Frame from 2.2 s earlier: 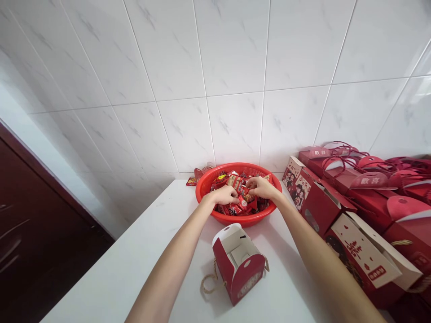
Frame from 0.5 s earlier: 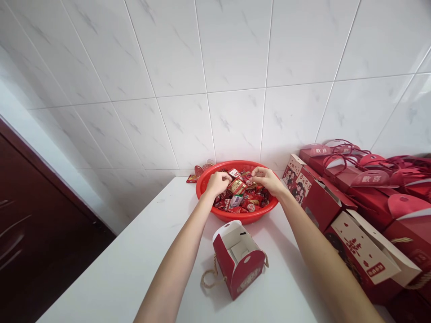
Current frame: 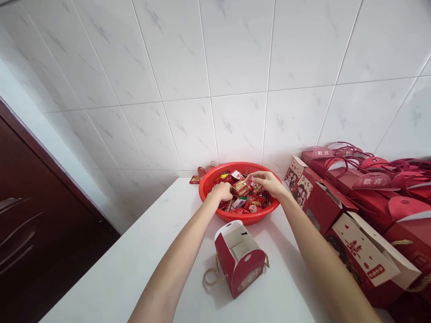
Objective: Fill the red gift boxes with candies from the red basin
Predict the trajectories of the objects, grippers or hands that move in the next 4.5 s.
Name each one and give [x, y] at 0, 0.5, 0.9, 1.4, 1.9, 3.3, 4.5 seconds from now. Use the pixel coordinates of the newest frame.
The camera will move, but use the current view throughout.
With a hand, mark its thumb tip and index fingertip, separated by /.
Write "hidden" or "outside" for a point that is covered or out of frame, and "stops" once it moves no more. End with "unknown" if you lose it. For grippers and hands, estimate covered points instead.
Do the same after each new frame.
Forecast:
bunch of red candies with round white emblems: hidden [235, 181] [243, 180] [252, 174] [258, 170] [259, 178] [266, 190]
left hand: [231, 200]/[233, 196] [238, 186]/[241, 176] [246, 184]/[244, 176] [235, 182]/[241, 181] [244, 198]/[248, 191] [248, 211]/[243, 204] [254, 214]/[251, 203]
right hand: [250, 181]/[249, 178] [250, 179]/[254, 178] [248, 182]/[253, 177] [255, 175]/[256, 174] [260, 171]/[263, 170] [254, 180]/[258, 178] [260, 189]/[259, 185]

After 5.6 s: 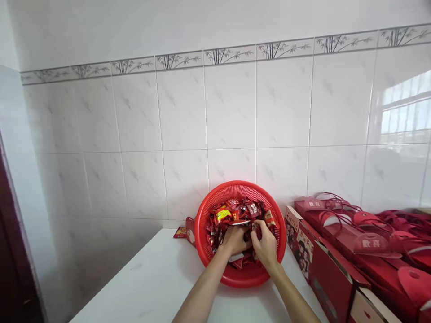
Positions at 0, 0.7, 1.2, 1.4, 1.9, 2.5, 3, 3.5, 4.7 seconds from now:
red plastic basin: [240, 233] [240, 259] [242, 258] [245, 260] [246, 247] [243, 226] [247, 224] stops
bunch of red candies with round white emblems: [256, 230] [267, 227] [262, 245] [262, 250] [258, 270] [256, 242] [266, 243] [269, 256] [269, 253]
left hand: [250, 241]/[252, 234] [233, 241]/[233, 248] [202, 253]/[203, 231] [196, 254]/[202, 232] [196, 261]/[205, 245] [205, 241]/[213, 230] [216, 257]/[225, 255] [246, 306]/[251, 281] [220, 219]/[222, 213]
right hand: [255, 229]/[253, 224] [267, 230]/[266, 228] [260, 249]/[265, 252] [259, 255]/[263, 257] [256, 272]/[250, 264] [254, 241]/[250, 236] [263, 243]/[262, 241] [266, 247]/[268, 250] [261, 245]/[268, 249]

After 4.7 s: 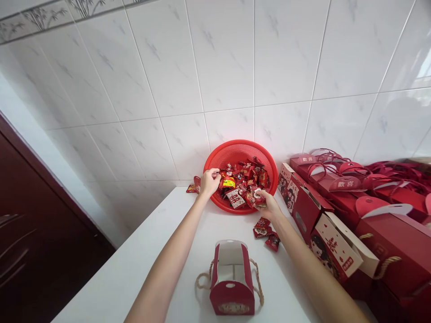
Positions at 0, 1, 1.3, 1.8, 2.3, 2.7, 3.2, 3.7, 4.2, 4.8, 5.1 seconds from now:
bunch of red candies with round white emblems: [259, 196] [267, 192] [266, 191] [261, 192] [252, 196] [252, 195] [268, 191] [269, 188] [274, 185] stops
white candy packet with red characters: [235, 198] [235, 198] [235, 198] [235, 198] [235, 198] [235, 198] [235, 198] [235, 198] [235, 198] [235, 198] [250, 240]
left hand: [220, 175]/[222, 170] [224, 193]/[225, 191] [223, 191]/[225, 189] [222, 190]/[220, 184] [231, 195]/[234, 197] [243, 204]/[244, 200] [235, 184]/[237, 179] [255, 238]/[263, 220] [247, 187]/[243, 170] [248, 244]/[247, 226] [247, 244]/[246, 232]
right hand: [254, 191]/[259, 194] [262, 187]/[266, 187] [261, 187]/[265, 187] [256, 188]/[261, 189] [246, 183]/[247, 187] [245, 192]/[248, 189] [265, 180]/[266, 179] [266, 179]/[267, 177] [271, 175]/[271, 173] stops

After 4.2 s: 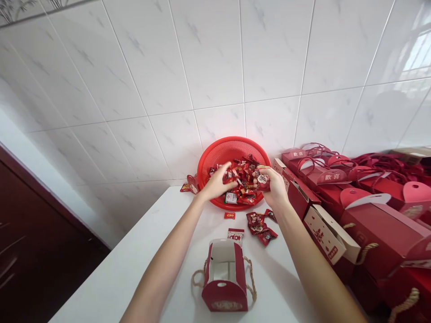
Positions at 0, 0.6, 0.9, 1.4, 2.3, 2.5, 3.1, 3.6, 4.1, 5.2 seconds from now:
bunch of red candies with round white emblems: [263, 181] [264, 181] [263, 183] [265, 181] [272, 178] [273, 176] stops
handful of red wrapped candies: [257, 225] [257, 225] [257, 225] [257, 225] [261, 230] [261, 231] [230, 169] hidden hidden hidden
flat red packet with gold print: hidden hidden hidden hidden [236, 237] [236, 237] [236, 237] [239, 240] [242, 238] [230, 184]
left hand: [237, 183]/[234, 167] [240, 239]/[240, 222] [239, 239]/[239, 227] [240, 244]/[246, 235] [265, 249]/[273, 222] [265, 245]/[273, 230] [232, 172]/[232, 158] [248, 240]/[255, 222] [254, 241]/[256, 227] [230, 192]/[228, 181]
right hand: [259, 171]/[260, 169] [260, 171]/[260, 169] [259, 172]/[260, 169] [260, 170]/[261, 169] [269, 167]/[268, 164] [269, 166]/[269, 163] [268, 165]/[268, 162] [272, 164]/[273, 163] stops

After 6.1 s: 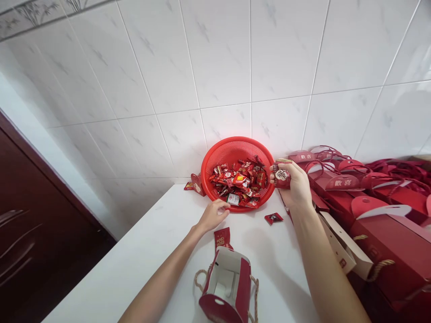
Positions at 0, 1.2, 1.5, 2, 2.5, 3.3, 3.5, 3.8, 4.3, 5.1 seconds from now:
open red gift box with rope handles: [226, 287] [226, 287] [236, 289] [236, 293] stops
bunch of red candies with round white emblems: [281, 177] [284, 176] [289, 177] [285, 177] [277, 181] [256, 192] [252, 193] [255, 192] [259, 192] [236, 236]
small red candy with black picture: [273, 218] [273, 218] [276, 225] [263, 240] [263, 240] [263, 240] [263, 240] [263, 240] [263, 240] hidden
red and yellow wrapped candy: hidden hidden hidden [227, 216] [227, 216] [227, 216] [227, 216] [227, 216] [232, 217] [226, 255]
left hand: [227, 210]/[231, 209] [262, 226]/[268, 225] [271, 225]/[279, 228] [227, 205]/[234, 206] [217, 195]/[223, 193] [215, 237]/[221, 233] [220, 230]/[226, 229] [240, 224]/[248, 225] [239, 220]/[244, 215] unknown
right hand: [278, 165]/[280, 164] [280, 164]/[282, 164] [283, 163]/[284, 163] [280, 164]/[282, 164] [270, 167]/[271, 166] [244, 181]/[249, 178] [243, 182]/[246, 180] [244, 181]/[246, 180] [247, 182]/[249, 180] [226, 255]/[221, 243]

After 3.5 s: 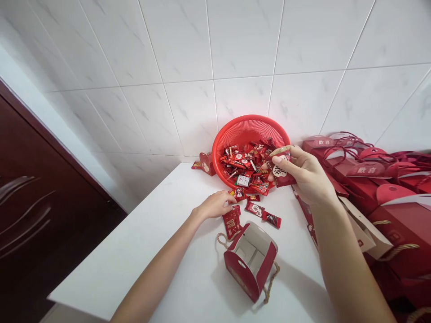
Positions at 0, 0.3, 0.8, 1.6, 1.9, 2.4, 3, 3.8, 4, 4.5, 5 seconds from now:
open red gift box with rope handles: [251, 260] [251, 260] [251, 260] [251, 260] [258, 258] [261, 228] stops
bunch of red candies with round white emblems: [281, 170] [285, 169] [287, 169] [264, 209] [257, 208] [253, 195] hidden hidden hidden hidden hidden
red and yellow wrapped candy: [238, 195] [238, 194] [241, 196] [245, 228] [248, 257] hidden hidden hidden hidden hidden hidden
left hand: [231, 206]/[236, 206] [251, 202]/[258, 204] [249, 199]/[254, 195] unknown
right hand: [273, 157]/[272, 157] [275, 156]/[273, 157] [276, 158]/[275, 157] [255, 226]/[248, 215] [246, 218]/[245, 220] [244, 204]/[242, 202] [258, 195]/[255, 194] [270, 193]/[268, 195] [272, 192]/[270, 195] [273, 191]/[270, 192] [274, 189]/[271, 188]

